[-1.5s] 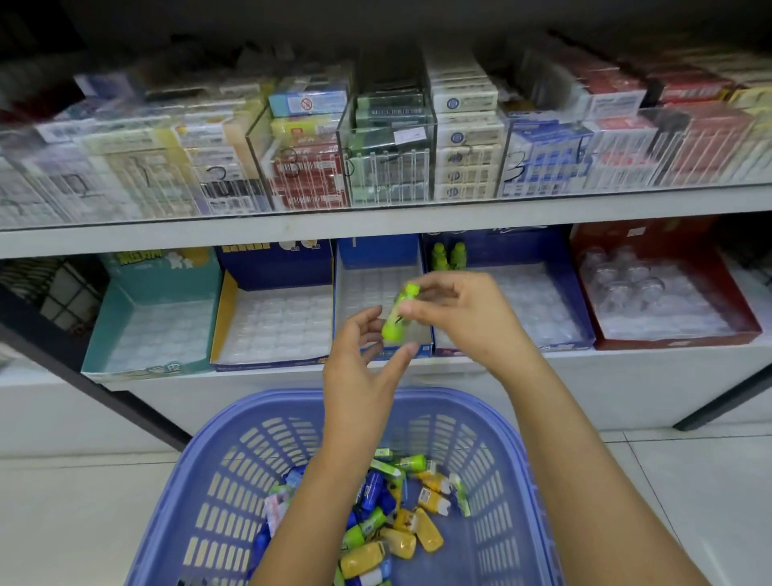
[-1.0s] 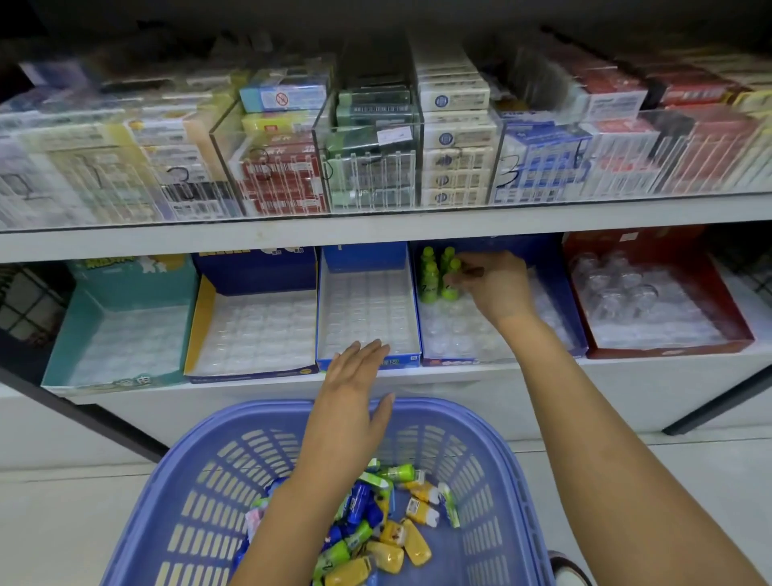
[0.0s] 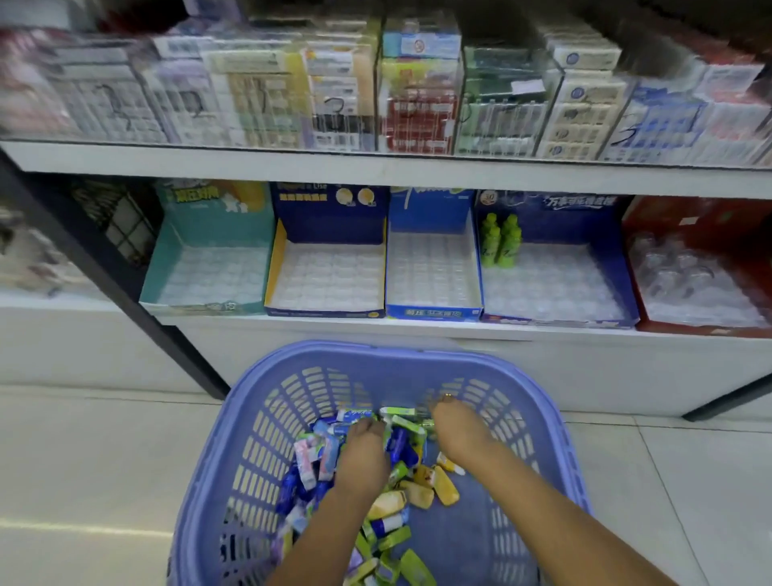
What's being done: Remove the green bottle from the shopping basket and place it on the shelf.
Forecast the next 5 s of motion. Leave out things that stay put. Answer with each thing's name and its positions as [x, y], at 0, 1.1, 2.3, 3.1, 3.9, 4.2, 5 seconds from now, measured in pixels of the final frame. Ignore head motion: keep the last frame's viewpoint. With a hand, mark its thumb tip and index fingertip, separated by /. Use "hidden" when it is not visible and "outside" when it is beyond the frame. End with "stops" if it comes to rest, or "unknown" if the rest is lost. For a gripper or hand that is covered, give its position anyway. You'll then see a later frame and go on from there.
green bottle-shaped eraser: [425, 426] [453, 422] [491, 280] [492, 261] stops
green bottle-shaped eraser: hidden [374, 445] [458, 311] [445, 320] [459, 268] [534, 242] [513, 261]
left hand: [381, 448]/[385, 419] [379, 456]/[365, 439] [480, 299]/[488, 302] [436, 288]/[462, 299] [456, 277]/[453, 265] [466, 316]/[458, 282] [454, 313]/[456, 297]
right hand: [450, 423]/[434, 402] [444, 421]/[449, 420] [508, 267]/[506, 256] [489, 257]/[494, 241] [465, 264]/[466, 252] [536, 235]/[543, 225] [510, 263]/[523, 241]

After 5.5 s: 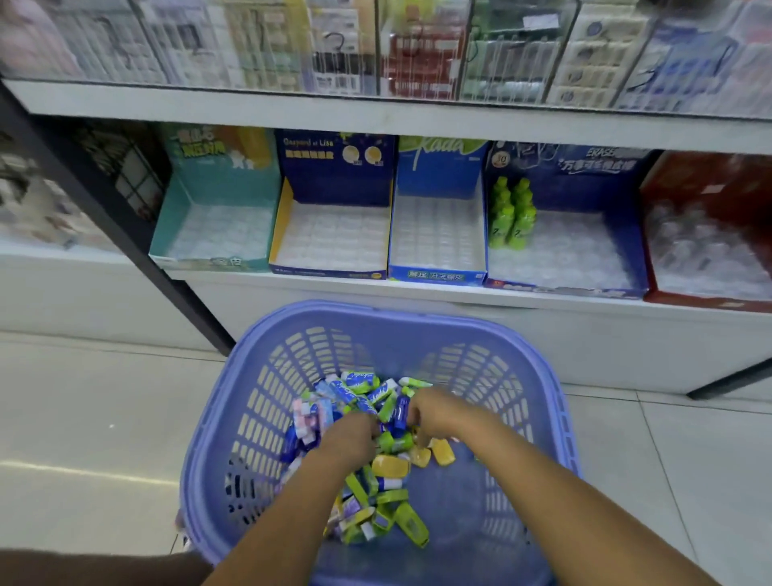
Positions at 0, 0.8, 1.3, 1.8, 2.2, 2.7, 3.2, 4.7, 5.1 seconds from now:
green bottle-shaped eraser: [399, 443] [404, 445] [497, 277] [575, 231] [566, 197] [539, 198] [543, 192] stops
green bottle-shaped eraser: [384, 442] [388, 432] [444, 381] [544, 238] [536, 252] [529, 261] [540, 241] [542, 216] [543, 213]
left hand: [370, 445]/[373, 437] [386, 442]/[379, 421] [442, 381]/[436, 375] [564, 251]/[545, 265] [532, 248]/[520, 273] [535, 253]/[516, 281] [548, 245]/[529, 240] [536, 295]/[540, 256] [526, 289]/[534, 260]
right hand: [424, 440]/[417, 426] [423, 454]/[431, 450] [496, 263]/[482, 267] [567, 215]/[555, 224] [567, 184]/[567, 192] [533, 189]/[543, 202] [561, 191]/[566, 188] [534, 209]/[542, 191] [544, 205]/[561, 184]

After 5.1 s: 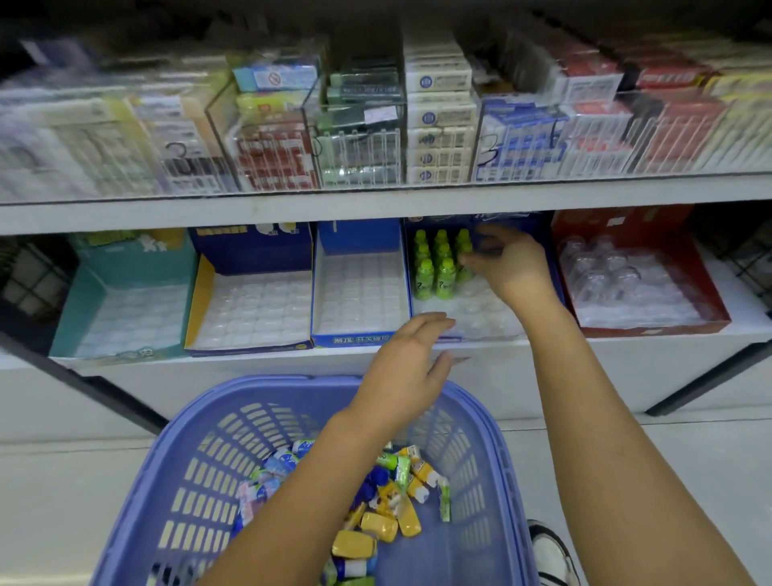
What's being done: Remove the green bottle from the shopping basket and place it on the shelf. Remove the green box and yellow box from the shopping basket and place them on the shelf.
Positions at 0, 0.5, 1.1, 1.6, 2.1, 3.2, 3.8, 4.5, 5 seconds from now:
green bottle-shaped eraser: [387, 460] [387, 460] [387, 460] [398, 518] [388, 485] [446, 349] [474, 269] [466, 277] [467, 276]
flat lime-green case: hidden hidden hidden hidden hidden [418, 401] [415, 365] [399, 338] [237, 319]
left hand: [449, 346]/[454, 314] [326, 516]/[327, 477] [326, 475]/[332, 467] [291, 475]/[301, 468] outside/[359, 563] [441, 370]/[449, 379] [412, 325]/[428, 342] [400, 351]/[404, 320] [226, 314]/[230, 308]
right hand: [460, 255]/[475, 231] [388, 455]/[396, 462] [365, 466]/[385, 460] [391, 536]/[403, 519] [383, 495]/[383, 481] [459, 360]/[441, 334] [474, 265]/[474, 244] [465, 279]/[467, 256] [232, 349]/[211, 304]

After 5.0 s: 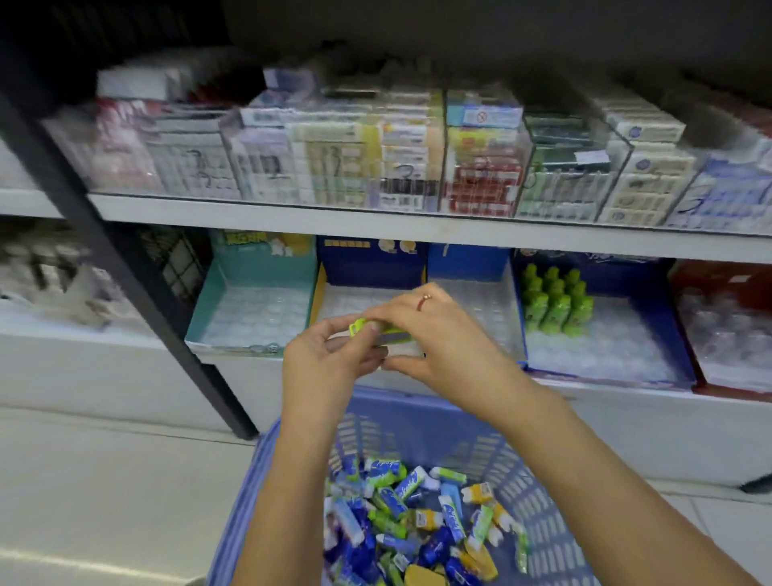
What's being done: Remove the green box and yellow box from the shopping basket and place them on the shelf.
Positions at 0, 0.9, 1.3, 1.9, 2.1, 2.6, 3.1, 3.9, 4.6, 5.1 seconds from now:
flat lime-green case: [376, 329] [235, 277] stops
green bottle-shaped eraser: hidden hidden hidden hidden [385, 517] [407, 544] [441, 539] [481, 363] [531, 326] [531, 327]
green and blue Kada box: hidden hidden hidden hidden hidden hidden outside [432, 404] [479, 393] [476, 390]
left hand: [374, 322]/[371, 317] [269, 354]/[265, 322] [270, 354]/[265, 322] [355, 482]/[362, 481] [344, 557]/[355, 542] outside/[324, 541] outside [465, 389]/[469, 409] [481, 368]/[514, 394] [477, 373]/[515, 387]
right hand: [379, 357]/[362, 312] [236, 274]/[235, 261] [227, 269]/[234, 274] [388, 478]/[385, 471] [391, 527]/[367, 496] [414, 564]/[411, 543] [438, 546]/[430, 532] [489, 357]/[495, 350] [533, 322]/[545, 311] [529, 326]/[550, 308]

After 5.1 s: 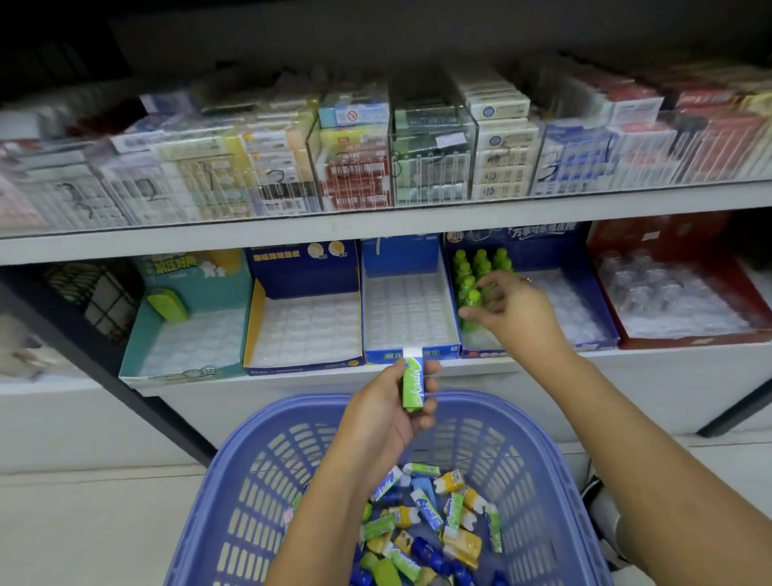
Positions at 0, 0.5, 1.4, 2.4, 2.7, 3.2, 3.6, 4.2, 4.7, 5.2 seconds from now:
green and blue Kada box: [413, 379] [326, 355] [376, 265] [376, 271] stops
flat lime-green case: [386, 574] [386, 574] [386, 574] [386, 574] [378, 571] [388, 525] [331, 478] [325, 420] [345, 343] [391, 350]
small blue box: hidden hidden hidden hidden hidden hidden hidden [394, 481] [412, 296] hidden
left hand: [406, 361]/[442, 370] [309, 340]/[345, 343] [314, 374]/[306, 335] [349, 570]/[364, 544] outside/[366, 572] [393, 545]/[390, 529] [335, 486]/[323, 487] [324, 401]/[336, 411] [365, 329]/[361, 357] [402, 343]/[391, 331]
right hand: [460, 309]/[478, 289] [342, 361]/[319, 342] [379, 260]/[384, 256] [412, 552]/[408, 531] outside/[384, 568] [388, 531]/[391, 536] [401, 529]/[404, 521] [381, 476]/[385, 482] [416, 279]/[419, 278] [416, 273]/[419, 256]

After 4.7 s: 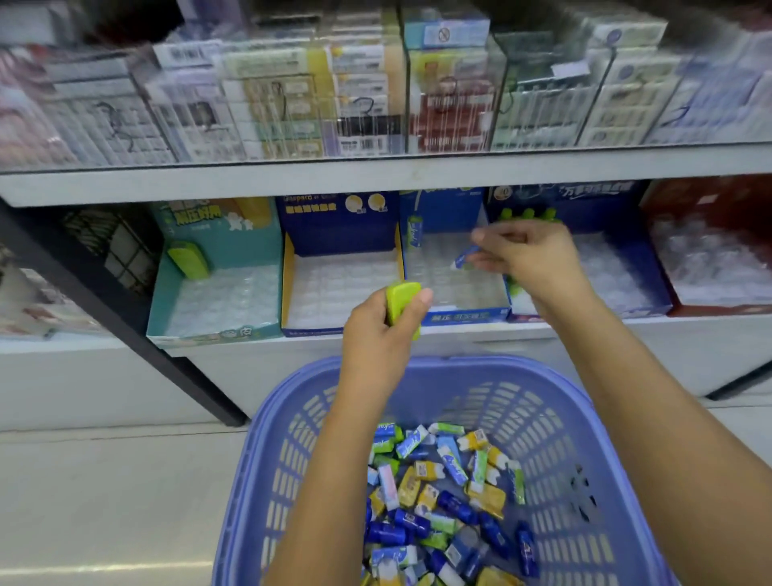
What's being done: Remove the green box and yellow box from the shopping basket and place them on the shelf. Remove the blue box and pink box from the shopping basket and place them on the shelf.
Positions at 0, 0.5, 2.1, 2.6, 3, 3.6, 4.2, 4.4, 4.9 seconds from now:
flat lime-green case: [403, 306] [443, 313] [416, 308] [290, 306] [187, 262] [187, 270] stops
left hand: [425, 291]/[418, 320] [457, 306]/[439, 293] [431, 292]/[436, 315] [302, 291]/[304, 273] [232, 325]/[209, 303] [231, 337]/[216, 307] [283, 330]/[291, 338] [360, 411]/[358, 427] [360, 475]/[372, 454]
right hand: [473, 239]/[474, 237] [459, 233]/[462, 214] [412, 212]/[416, 219] [272, 278]/[297, 286] [186, 264]/[175, 236] [195, 265]/[179, 252] [334, 372]/[326, 366] [390, 454]/[386, 435] [404, 490]/[404, 486]

